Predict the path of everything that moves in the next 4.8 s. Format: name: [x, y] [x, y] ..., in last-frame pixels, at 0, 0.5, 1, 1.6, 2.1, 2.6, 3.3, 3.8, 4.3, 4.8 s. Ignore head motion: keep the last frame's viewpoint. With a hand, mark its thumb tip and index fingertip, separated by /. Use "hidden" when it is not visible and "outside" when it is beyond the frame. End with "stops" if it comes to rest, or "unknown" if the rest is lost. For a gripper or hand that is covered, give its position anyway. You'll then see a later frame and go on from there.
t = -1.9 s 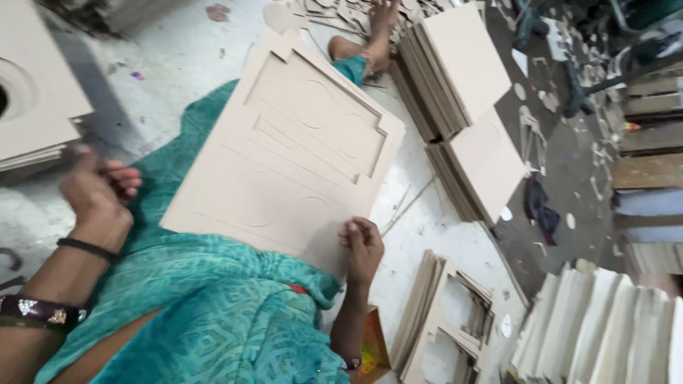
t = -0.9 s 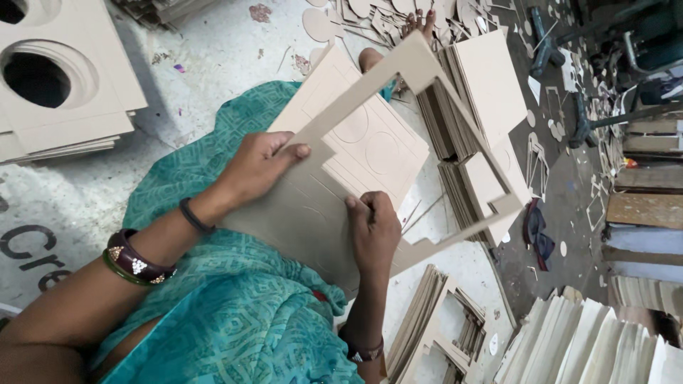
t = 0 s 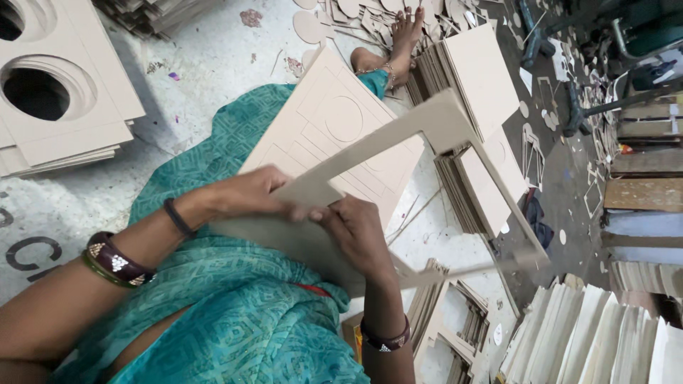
die-cut cardboard frame: [368, 213] [363, 209] [361, 201] [358, 210] [357, 213] [390, 168] [361, 167] [354, 186] [356, 174] [351, 186]
cardboard panel with two circles: [304, 237] [305, 247] [304, 242] [296, 242] [302, 250] [332, 195] [376, 174] [368, 193] [376, 180] [474, 201]
round cardboard disc: hidden hidden hidden hidden hidden hidden hidden [342, 198] [351, 186] [425, 214]
round cardboard disc: hidden hidden hidden hidden hidden hidden hidden [404, 188] [413, 179] [522, 201]
left hand: [300, 222]/[310, 216] [280, 230]/[295, 214] [274, 210]/[290, 200] [276, 190]/[274, 192] [300, 150]/[299, 150] [264, 139]/[258, 150] [311, 121]/[317, 120] [295, 222]/[296, 218] [322, 241]/[330, 228] [297, 232]/[289, 238]
right hand: [318, 211]/[325, 214] [304, 204]/[317, 226] [302, 191]/[315, 209] [281, 220]/[307, 214] [276, 239]/[298, 232] [350, 197]/[363, 188] [419, 195]/[425, 186] [411, 211]/[407, 201] [383, 197]/[386, 190] [469, 233]/[476, 220]

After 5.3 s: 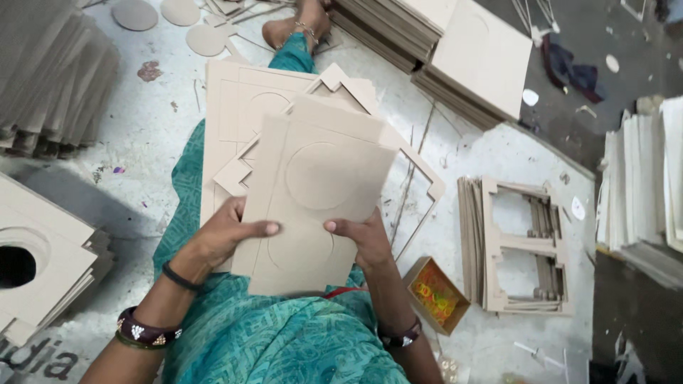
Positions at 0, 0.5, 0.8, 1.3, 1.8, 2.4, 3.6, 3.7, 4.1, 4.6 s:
cardboard panel with two circles: [312, 203] [283, 219] [259, 206] [250, 185] [257, 196] [261, 211] [248, 194] [232, 189] outside outside
round cardboard disc: [300, 243] [255, 290] [261, 255] [325, 262] hidden hidden hidden hidden hidden hidden
round cardboard disc: [319, 176] [282, 189] [254, 170] [241, 154] [246, 163] [257, 198] hidden hidden hidden hidden
left hand: [278, 232]/[284, 207] [248, 267]/[265, 245] [247, 246]/[253, 222] [239, 213]/[250, 209] [234, 204]/[240, 191] [225, 194]/[231, 163] [225, 210]/[223, 198] [203, 210]/[200, 197] outside outside
right hand: [327, 226]/[329, 193] [306, 233]/[295, 217] [310, 237]/[326, 209] [334, 264]/[324, 247] [393, 114]/[386, 80] [293, 189]/[288, 161] [354, 69]/[354, 51] [388, 81]/[386, 59] [386, 193]/[385, 187] [374, 207]/[372, 202]

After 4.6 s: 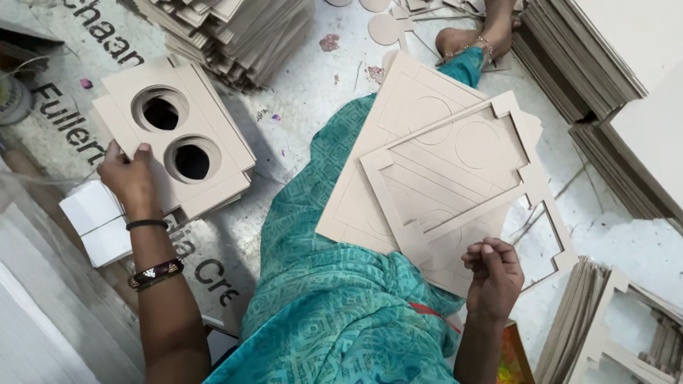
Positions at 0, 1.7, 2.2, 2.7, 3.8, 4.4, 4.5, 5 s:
die-cut cardboard frame: [467, 208] [457, 183] outside outside [682, 382] stops
die-cut cardboard frame: hidden [403, 176] [403, 176] [403, 176] [403, 176] [446, 183] [447, 184] [454, 187]
right hand: [490, 249]/[490, 243] [393, 259]/[406, 237] outside [582, 324]/[599, 334] [515, 268]/[522, 260] [519, 238]/[534, 236] [519, 236]/[529, 239] [532, 225]/[538, 238]

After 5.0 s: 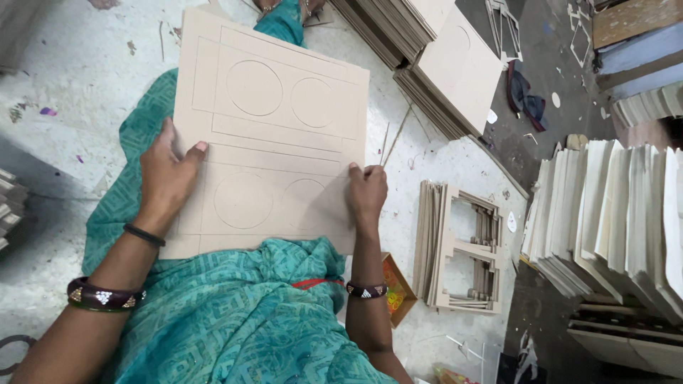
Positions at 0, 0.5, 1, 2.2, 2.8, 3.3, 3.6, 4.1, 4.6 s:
die-cut cardboard frame: [272, 144] [289, 131] [290, 131] [212, 207] [226, 191] [279, 172] [263, 175] [284, 161] [265, 159]
cardboard panel with two circles: [283, 94] [320, 72] [314, 139] [254, 241] [282, 216] [315, 171] [300, 177] [318, 145] [290, 134]
left hand: [203, 149]/[165, 121] [173, 98]/[172, 79] [162, 92]/[148, 34] [64, 198]/[84, 180] [113, 141]/[134, 107] [193, 122]/[216, 77] [201, 140]/[231, 96] [228, 97]/[240, 78] [203, 16]/[200, 13]
right hand: [355, 164]/[363, 174] [396, 179]/[398, 183] [401, 189]/[398, 177] [443, 173]/[413, 179] [443, 216]/[415, 210] [408, 186]/[397, 167] [385, 177]/[373, 169] [429, 125]/[437, 112] [287, 110]/[331, 93]

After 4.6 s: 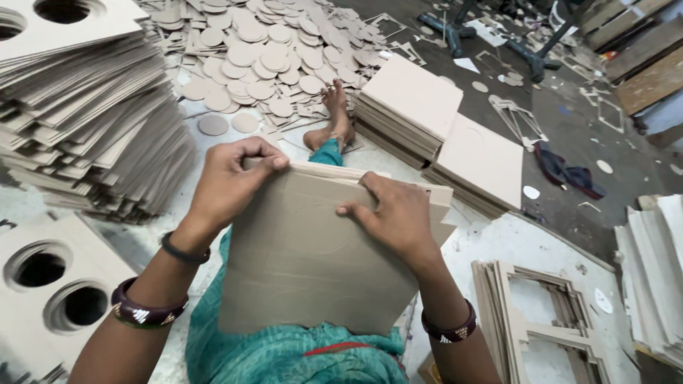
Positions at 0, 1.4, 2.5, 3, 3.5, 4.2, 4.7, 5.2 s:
cardboard panel with two circles: [336, 213] [340, 255] [321, 265] [330, 260] [344, 261] [346, 260] [332, 260] [326, 272]
round cardboard disc: hidden [330, 256] [314, 258] [336, 245] [349, 239] [351, 238] [318, 291] hidden
round cardboard disc: hidden hidden [328, 305] [333, 289] [345, 297] [349, 297] [340, 298] [331, 299]
left hand: [283, 162]/[281, 162] [253, 199]/[249, 198] [297, 254]/[309, 231] [317, 237]/[316, 221] [333, 216]/[320, 208] [344, 206]/[328, 189] [317, 203]/[303, 189] [303, 234]/[307, 231]
right hand: [337, 209]/[367, 193] [381, 271]/[385, 269] [348, 258]/[351, 248] [337, 241]/[347, 233] [345, 235]/[344, 226] [345, 228]/[342, 236] [321, 301]/[321, 301] [351, 187]/[335, 170]

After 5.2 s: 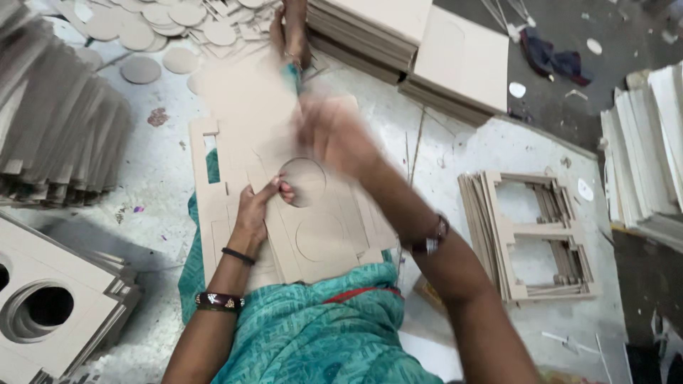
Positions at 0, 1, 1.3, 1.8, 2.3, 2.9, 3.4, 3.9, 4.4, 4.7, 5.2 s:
cardboard panel with two circles: [309, 211] [288, 220] [290, 206] [307, 213] [301, 212] [296, 217] [303, 205] [306, 204] [200, 158] outside [28, 282]
round cardboard disc: [320, 237] [289, 240] [290, 242] [298, 253] [296, 248] [295, 252] [332, 283] hidden hidden hidden hidden
left hand: [276, 177]/[281, 173] [279, 244]/[278, 228] [273, 255]/[277, 235] [269, 241]/[266, 249] [269, 222]/[269, 211] [265, 213]/[248, 200] [319, 299]/[327, 289] [166, 105]/[99, 69] [144, 226]/[133, 207] outside [20, 334]/[15, 339]
right hand: [313, 117]/[291, 99] [318, 238]/[319, 227] [319, 245]/[316, 230] [326, 261]/[316, 239] [323, 260]/[311, 237] [319, 252]/[309, 243] [325, 228]/[312, 228] [327, 229]/[316, 215] [308, 200]/[299, 175] [323, 194]/[319, 187] [324, 202]/[320, 196]

